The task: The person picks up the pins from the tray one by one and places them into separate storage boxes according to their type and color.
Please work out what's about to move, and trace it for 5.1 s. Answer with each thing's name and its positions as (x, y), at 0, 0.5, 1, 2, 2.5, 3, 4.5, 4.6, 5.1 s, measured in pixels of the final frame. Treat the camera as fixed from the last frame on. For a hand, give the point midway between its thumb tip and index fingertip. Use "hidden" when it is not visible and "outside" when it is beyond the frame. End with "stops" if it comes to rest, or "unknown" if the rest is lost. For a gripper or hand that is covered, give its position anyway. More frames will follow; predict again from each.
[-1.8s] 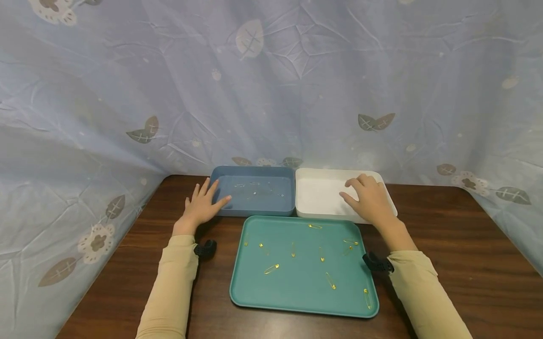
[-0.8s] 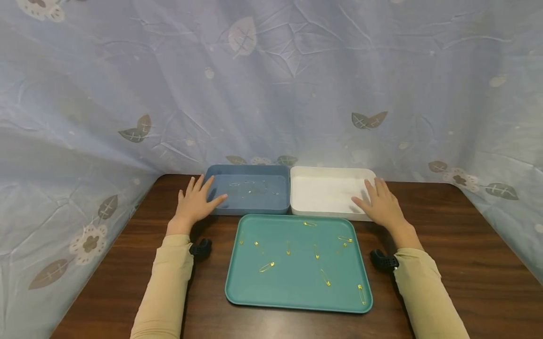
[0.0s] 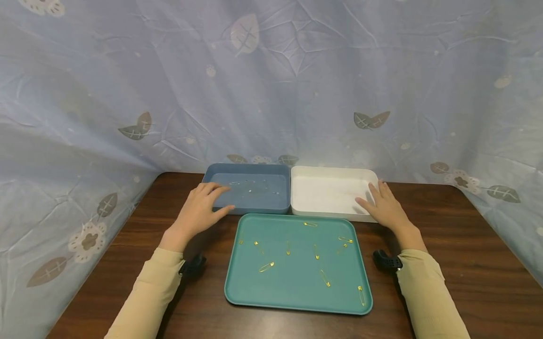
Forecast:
left hand: (232, 198) (241, 229) (241, 240) (242, 240) (241, 241) (241, 242) (271, 201) (275, 197) (296, 183)

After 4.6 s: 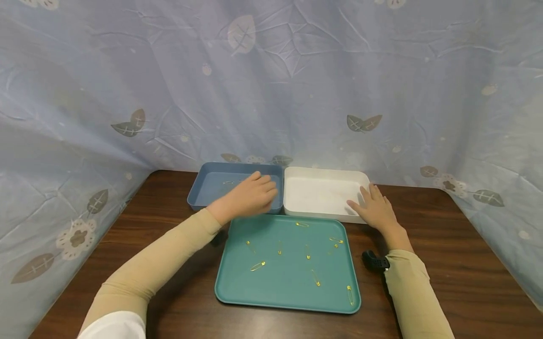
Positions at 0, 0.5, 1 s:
left hand: (268, 197) (290, 183) (304, 172)

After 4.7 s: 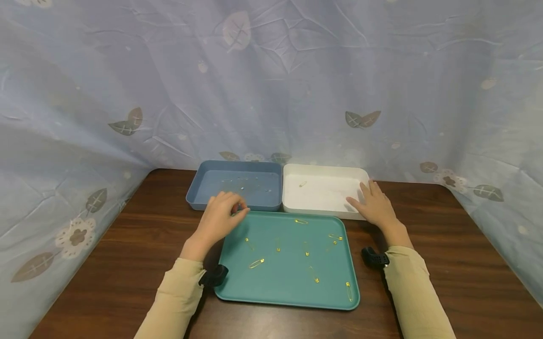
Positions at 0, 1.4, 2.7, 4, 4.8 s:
left hand: (246, 211) (248, 242) (244, 232) (273, 193) unknown

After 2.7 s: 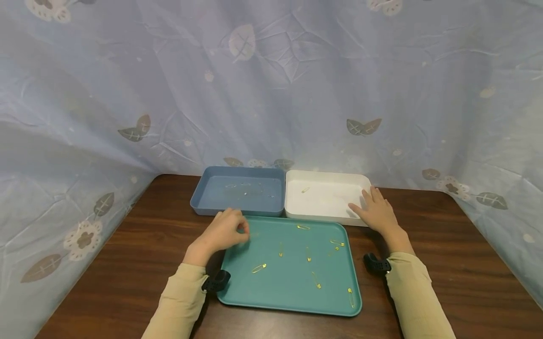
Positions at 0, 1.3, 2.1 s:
left hand: (247, 236) (276, 198) unknown

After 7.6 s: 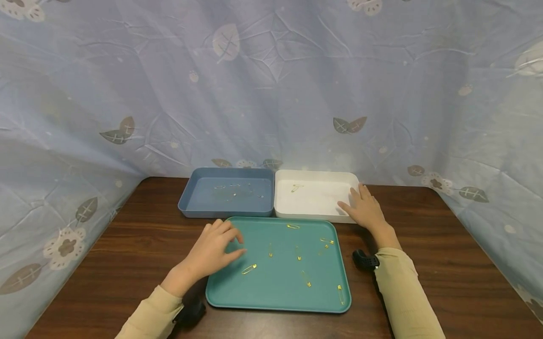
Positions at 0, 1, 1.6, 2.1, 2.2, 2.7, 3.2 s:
gold safety pin: (249, 269) (250, 269) (253, 270) (255, 262) (258, 259) (268, 244) hidden
left hand: (243, 248) (245, 270) (247, 269) (252, 261) (253, 258) (262, 243) unknown

